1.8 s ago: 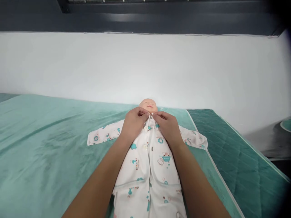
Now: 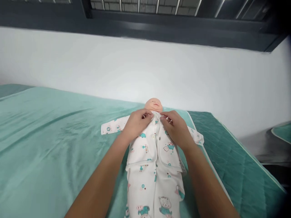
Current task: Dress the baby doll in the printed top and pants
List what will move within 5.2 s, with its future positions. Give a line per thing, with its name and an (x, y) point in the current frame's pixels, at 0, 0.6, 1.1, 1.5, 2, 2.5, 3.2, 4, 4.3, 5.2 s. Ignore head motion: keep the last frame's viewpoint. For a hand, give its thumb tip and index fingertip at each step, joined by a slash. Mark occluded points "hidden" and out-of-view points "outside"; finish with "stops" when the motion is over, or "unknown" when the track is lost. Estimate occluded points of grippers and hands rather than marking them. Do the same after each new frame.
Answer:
white printed baby top: (155, 140) (155, 141) (156, 140) (156, 141) (156, 141) (155, 141) (156, 142) (158, 135) (159, 141) (158, 141)
left hand: (154, 115)/(155, 118) (156, 122)/(153, 127) (156, 123)/(156, 129) (158, 124)/(156, 129) (158, 124)/(157, 129) (159, 127)/(157, 131) (156, 125)/(155, 128) (159, 142)/(154, 142) (160, 140)/(155, 141) (159, 139)/(156, 139)
right hand: (163, 118)/(160, 117) (162, 123)/(162, 128) (161, 128)/(159, 126) (160, 130)/(158, 125) (158, 131)/(158, 125) (156, 134)/(156, 127) (158, 135)/(156, 124) (157, 151)/(165, 147) (165, 149)/(167, 148) (165, 146)/(167, 150)

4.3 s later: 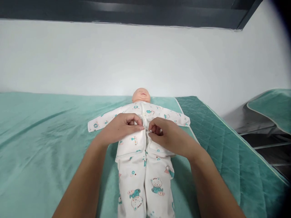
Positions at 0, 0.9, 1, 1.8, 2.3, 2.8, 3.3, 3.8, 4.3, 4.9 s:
left hand: (144, 128)/(140, 130) (143, 127)/(140, 128) (144, 126)/(140, 128) (144, 130)/(140, 127) (146, 130)/(140, 128) (144, 129)/(137, 125) (140, 133)/(133, 127) (135, 134)/(136, 129) (138, 134)/(136, 129) (130, 116)/(126, 122)
right hand: (151, 136)/(152, 135) (150, 133)/(152, 136) (151, 130)/(152, 133) (146, 128)/(145, 129) (145, 125)/(147, 129) (145, 134)/(146, 135) (146, 134)/(147, 135) (144, 135)/(143, 131) (145, 133)/(143, 127) (154, 118)/(155, 121)

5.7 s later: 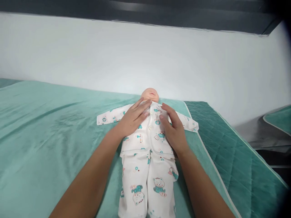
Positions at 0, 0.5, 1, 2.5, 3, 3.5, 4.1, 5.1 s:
white printed baby top: (150, 128) (150, 128) (150, 128) (149, 123) (148, 125) (148, 124) (149, 124) (150, 121)
white printed baby pants: (148, 184) (148, 184) (148, 184) (148, 184) (148, 184) (148, 184) (148, 184) (147, 178)
left hand: (148, 113)/(154, 102) (149, 113)/(152, 103) (147, 111)/(150, 104) (95, 121)/(100, 111) (100, 122)/(101, 111) (100, 120)/(101, 112) (100, 120)/(102, 115) (114, 205)/(118, 195)
right hand: (162, 116)/(160, 106) (155, 113)/(152, 106) (155, 110)/(151, 105) (197, 132)/(198, 123) (192, 134)/(192, 126) (197, 130)/(199, 120) (195, 134)/(195, 126) outside/(167, 210)

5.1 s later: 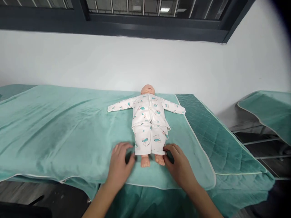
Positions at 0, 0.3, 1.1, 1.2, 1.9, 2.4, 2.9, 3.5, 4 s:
left hand: (132, 152)/(133, 147) (138, 155)/(141, 153) (138, 158)/(138, 150) (138, 159)/(138, 150) (136, 166)/(140, 165) (140, 165)/(144, 160) (136, 166)/(139, 164) (134, 113)/(133, 113) (140, 104)/(134, 104)
right hand: (166, 155)/(163, 150) (167, 153)/(165, 152) (165, 161)/(166, 155) (167, 161)/(168, 155) (169, 167)/(165, 163) (169, 167)/(165, 159) (168, 169)/(165, 164) (169, 109)/(169, 113) unknown

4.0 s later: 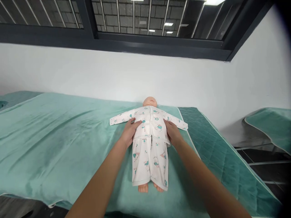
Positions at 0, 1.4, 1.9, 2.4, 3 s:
cream patterned baby garment: hidden hidden outside outside (198, 133)

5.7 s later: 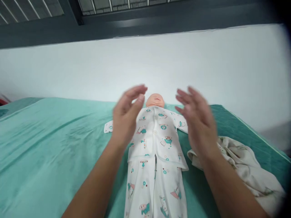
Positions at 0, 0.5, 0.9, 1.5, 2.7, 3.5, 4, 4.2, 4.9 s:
left hand: (138, 97)/(143, 84) (153, 110)/(158, 107) (154, 111)/(157, 107) (153, 112)/(158, 107) (153, 122)/(157, 117) (154, 119)/(157, 119) (157, 120)/(159, 120) (158, 123)/(162, 124) (156, 136)/(154, 138)

